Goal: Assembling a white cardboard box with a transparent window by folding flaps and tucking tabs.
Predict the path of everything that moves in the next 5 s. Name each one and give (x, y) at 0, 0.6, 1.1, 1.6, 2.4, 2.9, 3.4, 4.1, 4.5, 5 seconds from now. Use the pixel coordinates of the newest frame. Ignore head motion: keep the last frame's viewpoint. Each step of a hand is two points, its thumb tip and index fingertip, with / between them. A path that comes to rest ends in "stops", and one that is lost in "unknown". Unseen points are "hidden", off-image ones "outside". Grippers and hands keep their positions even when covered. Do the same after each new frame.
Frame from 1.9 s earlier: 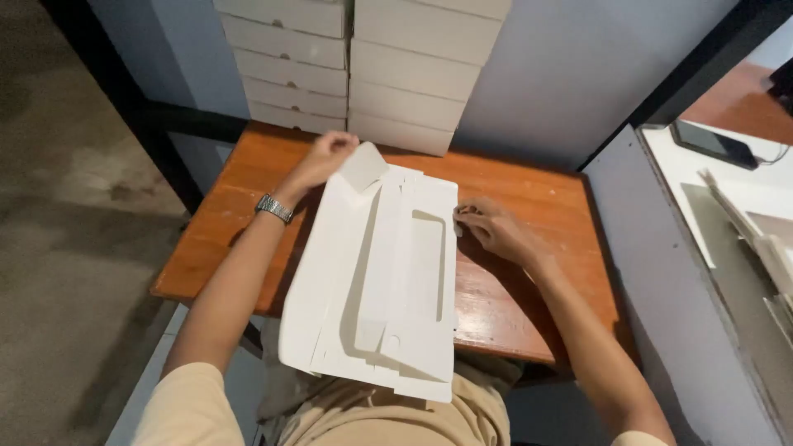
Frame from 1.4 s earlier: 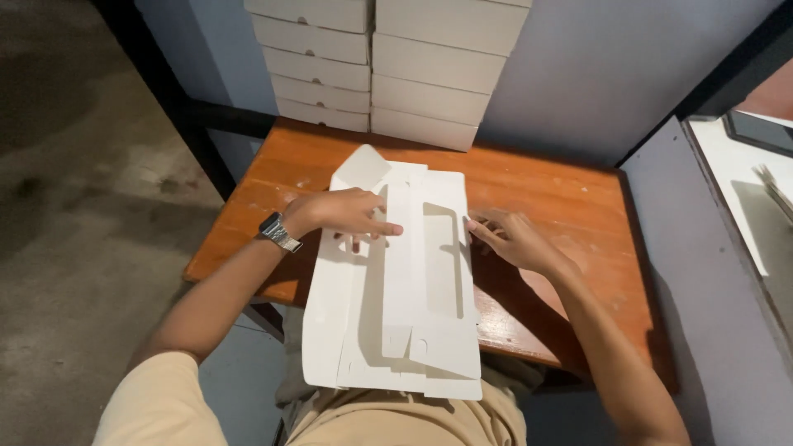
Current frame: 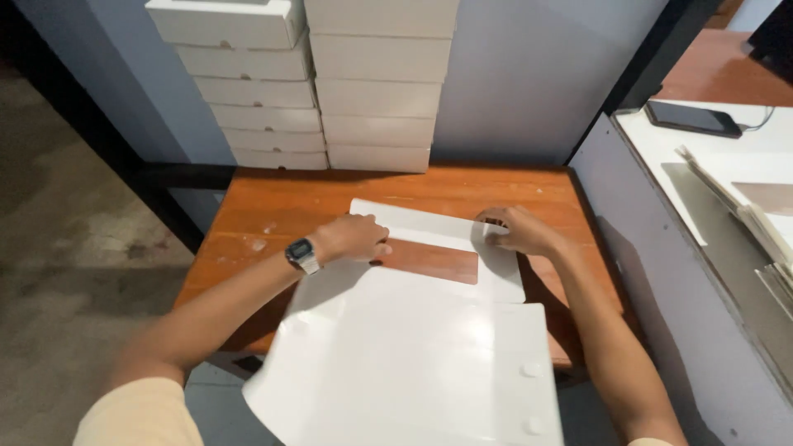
white cardboard box blank with window: (409, 328) (428, 334) (426, 333) (425, 335) (424, 348) (423, 352) (425, 347) (418, 345) (415, 343) (411, 340)
left hand: (391, 252)/(379, 243) (353, 239)/(362, 221) (352, 233)/(367, 235) (371, 246)/(369, 231) (382, 249)/(379, 246) (387, 256)/(383, 253) (394, 248)/(381, 257) (394, 259)/(392, 252) (389, 257)/(387, 246) (391, 240)/(393, 234)
right hand: (486, 240)/(476, 219) (487, 238)/(480, 221) (473, 237)/(470, 227) (468, 249)/(462, 231) (466, 253)/(490, 265) (459, 249)/(473, 259) (439, 244)/(462, 259) (435, 250)/(450, 255) (435, 251)/(446, 255) (433, 252)/(443, 253)

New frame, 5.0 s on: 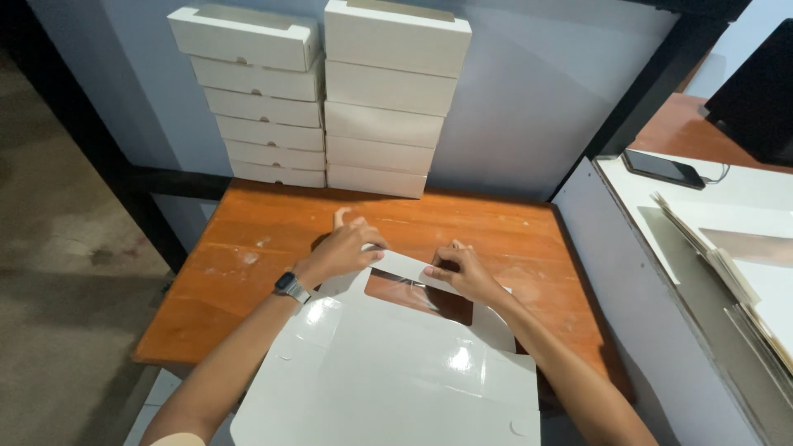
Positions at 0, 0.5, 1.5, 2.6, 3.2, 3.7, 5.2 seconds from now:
left hand: (385, 258)/(387, 252) (399, 269)/(400, 262) (405, 265)/(403, 267) (409, 272)/(406, 274) (406, 270)/(403, 273) (399, 268)/(396, 270) (399, 266)/(395, 270)
right hand: (425, 272)/(434, 273) (422, 269)/(430, 275) (426, 267)/(441, 276) (433, 276)/(453, 285) (444, 275)/(464, 284) (452, 267)/(469, 281) (450, 263)/(464, 277)

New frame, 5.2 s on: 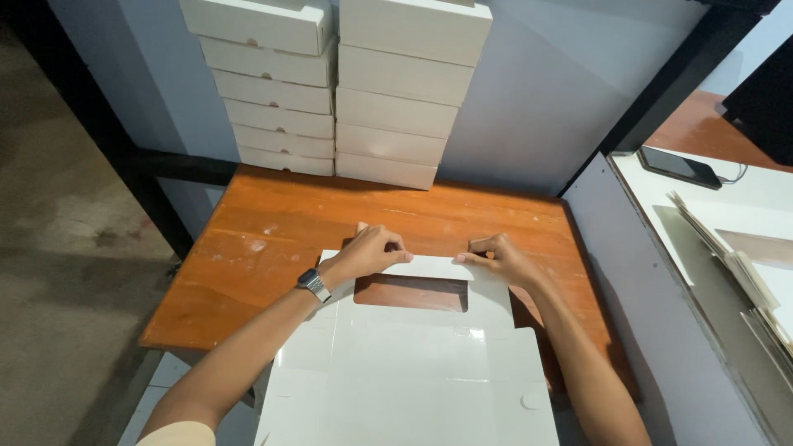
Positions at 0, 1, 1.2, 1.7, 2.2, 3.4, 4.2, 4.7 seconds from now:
white cardboard box blank with window: (406, 353) (421, 354) (423, 354) (428, 351) (433, 344) (422, 331) (428, 297) (402, 318)
left hand: (405, 259)/(401, 263) (403, 251)/(391, 254) (396, 250)/(386, 253) (391, 249)/(387, 248) (381, 246)/(372, 247) (374, 248)/(378, 212) (323, 234)/(321, 236) (304, 249)/(312, 217)
right hand: (457, 258)/(470, 272) (471, 253)/(481, 265) (472, 253)/(483, 266) (478, 252)/(488, 265) (487, 247)/(499, 261) (499, 238)/(507, 256) (526, 230)/(525, 222) (504, 254)/(507, 244)

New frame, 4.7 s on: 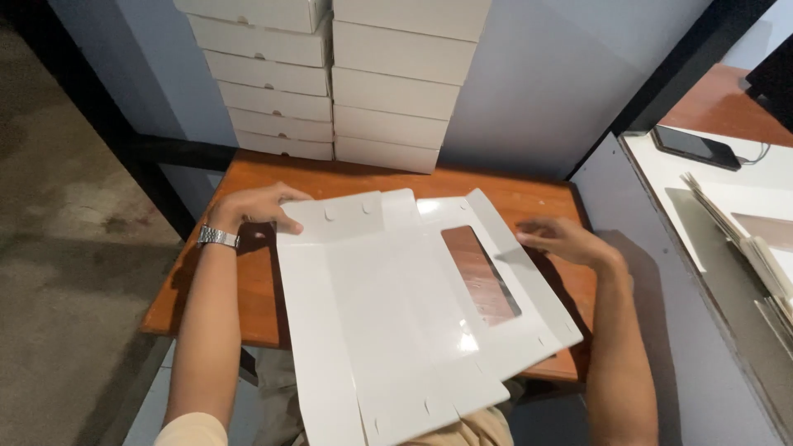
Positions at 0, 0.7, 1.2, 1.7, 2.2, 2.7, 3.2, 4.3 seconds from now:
white cardboard box blank with window: (409, 304) (395, 303) (392, 302) (380, 306) (383, 284) stops
left hand: (309, 233)/(318, 202) (345, 207)/(346, 198) (345, 209)/(337, 185) (332, 189)/(320, 169) (323, 168)/(303, 152) (312, 170)/(298, 168) (312, 176)/(305, 175) (301, 177)/(302, 170)
right hand: (513, 239)/(516, 228) (506, 240)/(508, 224) (508, 254)/(509, 241) (505, 253)/(508, 252) (516, 204)/(517, 216) (510, 225)/(512, 236) (511, 224)/(513, 237) (509, 204)/(519, 234)

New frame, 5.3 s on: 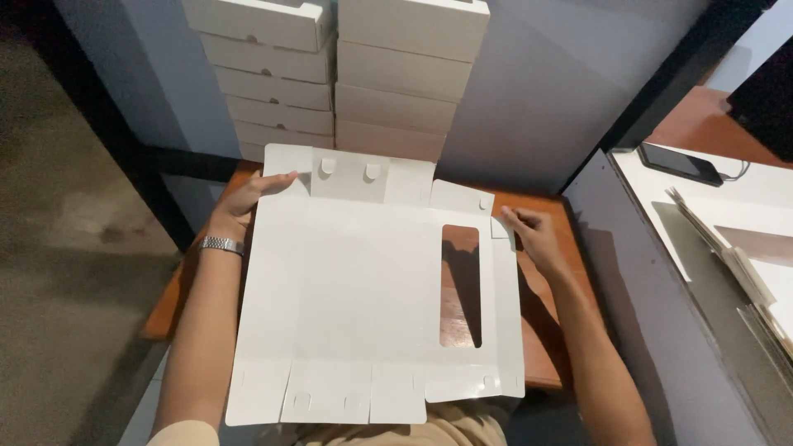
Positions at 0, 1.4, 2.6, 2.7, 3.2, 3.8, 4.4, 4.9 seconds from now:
white cardboard box blank with window: (374, 287) (371, 289) (372, 312) (371, 317) (376, 332) (379, 333) (377, 333) (369, 328)
left hand: (291, 182)/(291, 174) (293, 182)/(293, 172) (319, 192)/(312, 191) (322, 196)/(319, 193) (344, 210)/(341, 212) stops
right hand: (500, 208)/(509, 238) (494, 222)/(498, 231) (483, 242)/(483, 246) (481, 261)/(477, 258) (466, 285)/(493, 307) (449, 279)/(476, 297) (445, 281)/(470, 294) (455, 282)/(482, 299)

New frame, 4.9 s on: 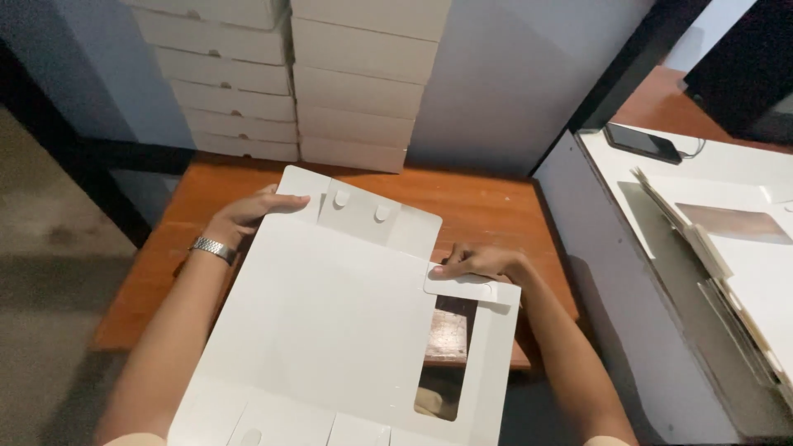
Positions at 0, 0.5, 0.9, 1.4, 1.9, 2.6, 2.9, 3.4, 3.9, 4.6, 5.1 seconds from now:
white cardboard box blank with window: (349, 322) (350, 319) (347, 317) (352, 313) (354, 319) (351, 336) (352, 334) (349, 339) (349, 336) (363, 327) (362, 325)
left hand: (311, 200)/(306, 201) (308, 197)/(300, 198) (305, 196)/(296, 196) (301, 192)/(298, 192) (316, 218)/(312, 206) (341, 222)/(324, 211) (321, 223)/(311, 209) (336, 224)/(326, 209) (336, 223)/(327, 208) (334, 229)/(330, 228) (336, 229)/(332, 229)
right hand: (436, 270)/(463, 286) (446, 268)/(489, 278) (454, 269)/(489, 279) (462, 261)/(503, 275) (465, 269)/(477, 283) (431, 224)/(415, 221) (437, 227)/(424, 227) (414, 263)/(415, 275) (414, 272)/(430, 291) (417, 263)/(454, 279) (415, 263)/(445, 280)

